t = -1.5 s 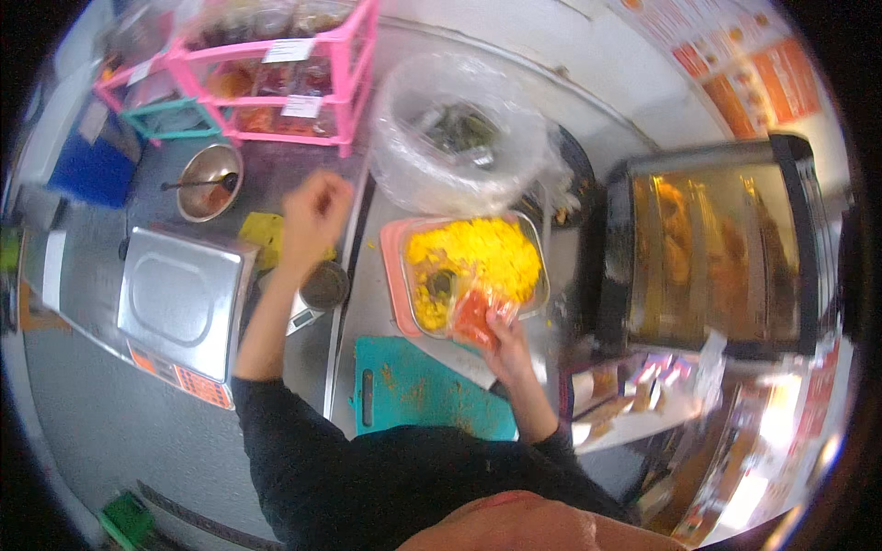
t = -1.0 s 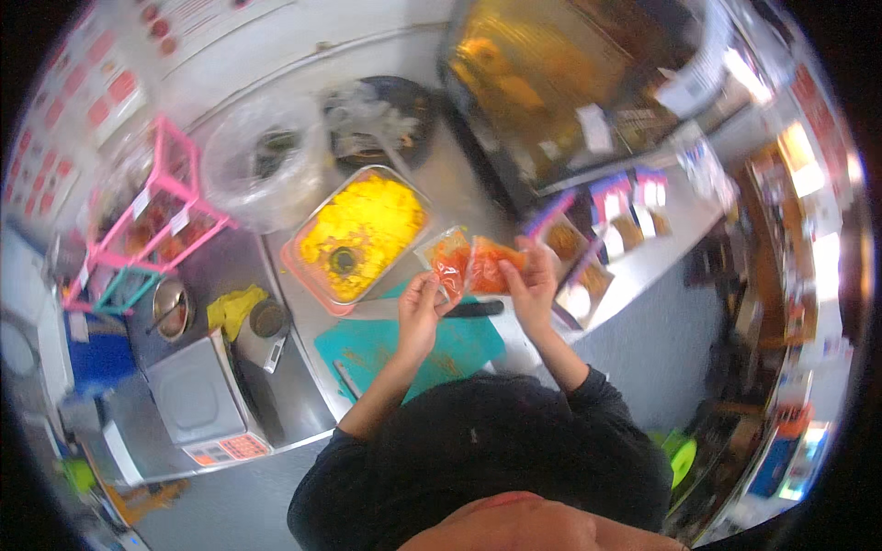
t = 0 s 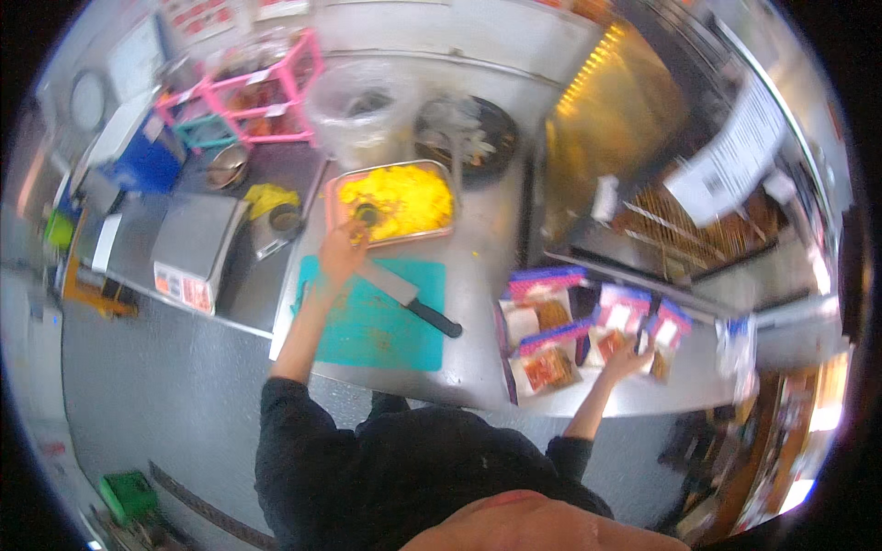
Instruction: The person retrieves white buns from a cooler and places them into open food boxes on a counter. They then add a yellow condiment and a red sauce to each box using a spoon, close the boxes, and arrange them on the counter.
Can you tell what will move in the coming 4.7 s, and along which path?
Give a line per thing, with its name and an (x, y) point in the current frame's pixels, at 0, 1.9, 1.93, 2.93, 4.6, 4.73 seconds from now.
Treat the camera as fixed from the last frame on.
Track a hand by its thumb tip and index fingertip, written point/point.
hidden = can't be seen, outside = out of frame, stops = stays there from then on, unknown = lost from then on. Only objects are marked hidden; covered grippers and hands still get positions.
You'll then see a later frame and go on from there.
checkered chicken takeaway box: (663, 343) (663, 343) (663, 343) (663, 343) (710, 348) (710, 346)
red sauce packet: hidden (635, 347) (636, 349) (641, 329) stops
printed receipt with QR code: (728, 158) (728, 158) (728, 158) (751, 168) (698, 382) (699, 381)
left hand: (366, 233)/(362, 225) (468, 326)/(459, 282) (473, 332)/(461, 289) (668, 143)/(654, 109) (676, 369)/(677, 365) (676, 376)/(677, 370)
right hand: (636, 337)/(651, 337) (636, 348)/(637, 349) (647, 349)/(649, 354) (605, 250)/(619, 232) (673, 379)/(679, 370) (675, 376)/(678, 369)

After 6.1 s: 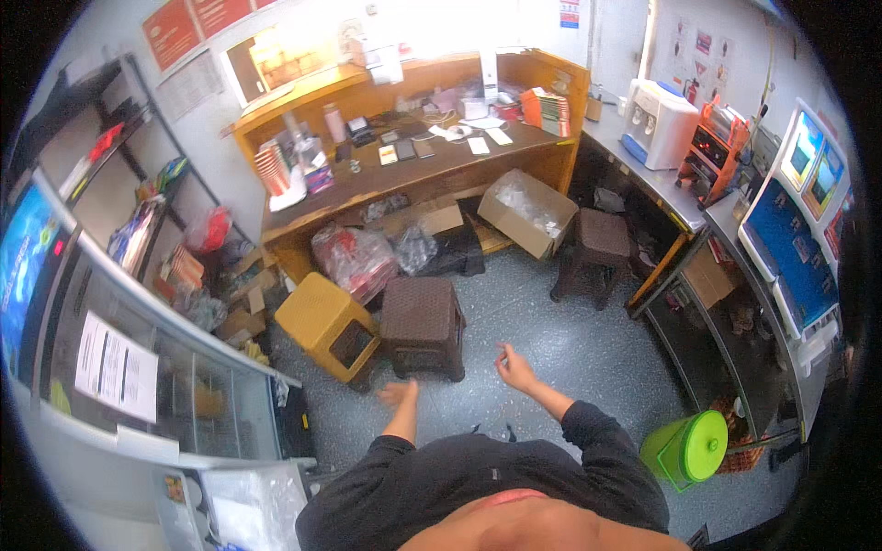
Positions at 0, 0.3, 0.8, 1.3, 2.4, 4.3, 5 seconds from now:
white strip of sticker labels: hidden hidden hidden (387, 69) (487, 510) outside outside
left hand: (407, 384)/(382, 382) (397, 397)/(393, 398) (426, 253)/(423, 255) (436, 320)/(435, 328) (503, 503)/(506, 521) outside outside
right hand: (492, 373)/(492, 353) (510, 273)/(511, 256) (427, 133)/(424, 131) (392, 83)/(394, 87) (470, 521)/(466, 526) outside outside

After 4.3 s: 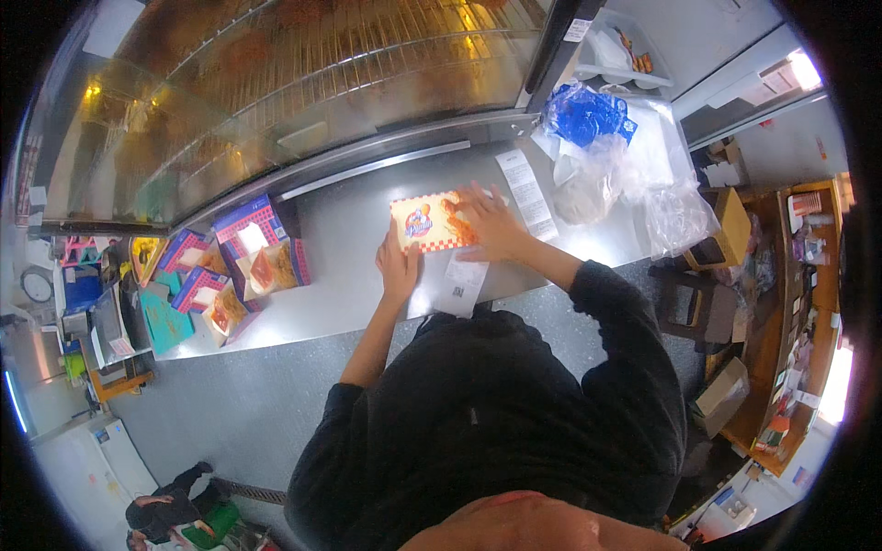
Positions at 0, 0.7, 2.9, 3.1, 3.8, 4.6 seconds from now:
checkered chicken takeaway box: (433, 222) (428, 206) (438, 204) (438, 204) (439, 193) (419, 193)
white strip of sticker labels: (526, 194) (526, 194) (525, 277) (517, 274) (521, 205) (521, 205)
small white sticker label: hidden hidden hidden hidden (517, 207) (471, 179)
left hand: (414, 245)/(395, 224) (450, 249)/(438, 229) (519, 258)/(523, 252) (513, 254)/(517, 248) (419, 188)/(392, 176) (392, 197)/(402, 195)
right hand: (467, 252)/(457, 204) (446, 225)/(424, 188) (531, 253)/(532, 245) (526, 252)/(527, 246) (523, 224)/(522, 220) (472, 177)/(476, 184)

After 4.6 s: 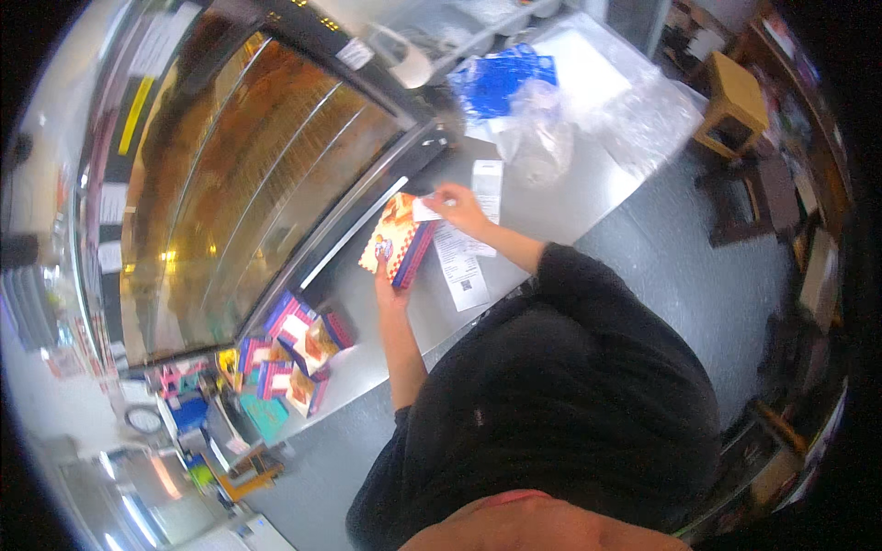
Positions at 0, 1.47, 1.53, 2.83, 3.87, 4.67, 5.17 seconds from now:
checkered chicken takeaway box: (307, 333) (307, 333) (307, 333) (359, 334) (350, 328) stops
left hand: (378, 255)/(391, 248) (349, 368)/(348, 366) (342, 381)/(342, 381) (354, 348)/(343, 334) (360, 329)/(337, 314) (391, 352)/(375, 339) (362, 341)/(343, 329)
right hand: (424, 208)/(434, 211) (407, 288)/(391, 275) (388, 314)/(373, 296) (408, 310)/(384, 299) (397, 331)/(359, 311) (379, 336)/(348, 320) (377, 340)/(348, 315)

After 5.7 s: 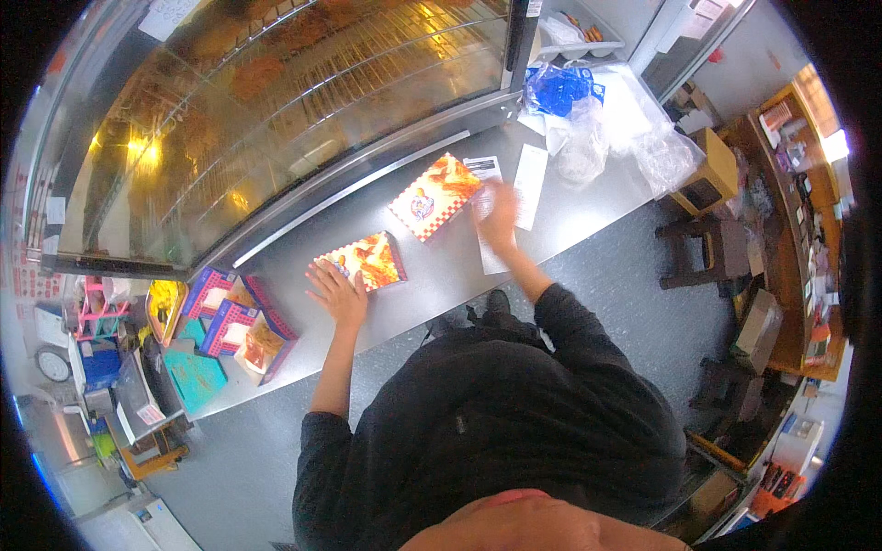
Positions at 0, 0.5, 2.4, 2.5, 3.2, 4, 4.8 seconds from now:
checkered chicken takeaway box: (358, 264) (362, 267) (369, 289) (370, 296) (350, 319) (388, 298) (423, 193)
checkered chicken takeaway box: (249, 340) (249, 340) (249, 340) (249, 340) (249, 340) (249, 340) (297, 318)
white strip of sticker labels: (529, 186) (519, 186) (506, 179) stops
small white sticker label: hidden hidden (371, 254) (371, 259) (373, 319) (401, 305) hidden
left hand: (358, 273)/(323, 258) (500, 230)/(475, 197) (356, 291)/(324, 302) (359, 299)/(326, 311) (324, 330)/(356, 319) (359, 293)/(390, 298) (350, 328)/(344, 327)
right hand: (471, 217)/(483, 194) (516, 188)/(534, 163) (389, 257)/(386, 253) (386, 260)/(382, 257) (369, 321)/(380, 296) (413, 298)/(389, 283) (392, 279)/(380, 264)

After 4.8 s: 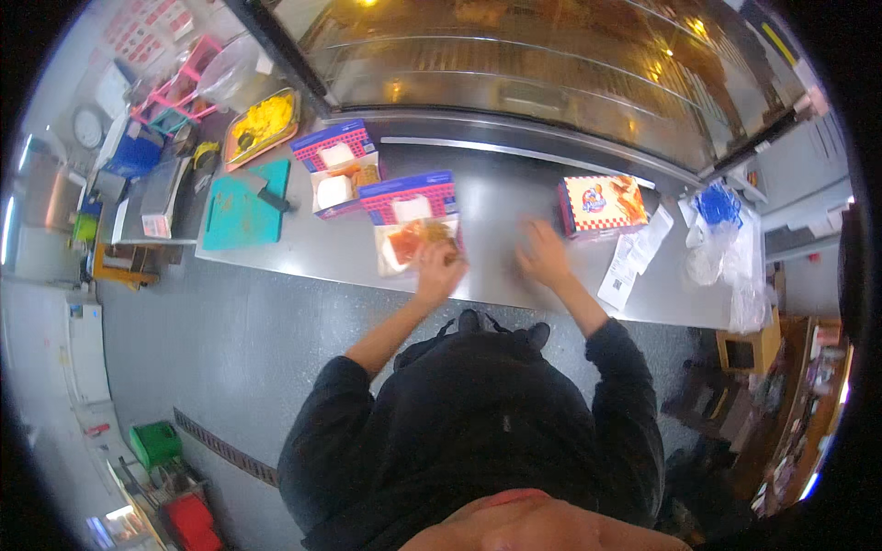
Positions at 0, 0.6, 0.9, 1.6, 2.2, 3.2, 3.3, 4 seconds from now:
checkered chicken takeaway box: (415, 225) (485, 228) (489, 257) (487, 238) stops
white strip of sticker labels: (650, 237) (650, 237) (650, 237) (650, 237) (650, 237) (650, 237) (650, 237) (669, 304)
left hand: (456, 267)/(452, 262) (453, 223)/(436, 190) (437, 274)/(448, 244) (474, 287)/(473, 261) (486, 292)/(481, 267) (626, 259)/(621, 235) (624, 260)/(617, 235) (663, 304)/(663, 297)
right hand: (533, 250)/(535, 230) (527, 217)/(536, 190) (538, 268)/(528, 242) (483, 262)/(481, 220) (484, 268)/(483, 221) (659, 288)/(664, 279) (657, 289)/(660, 279) (672, 306)/(671, 302)

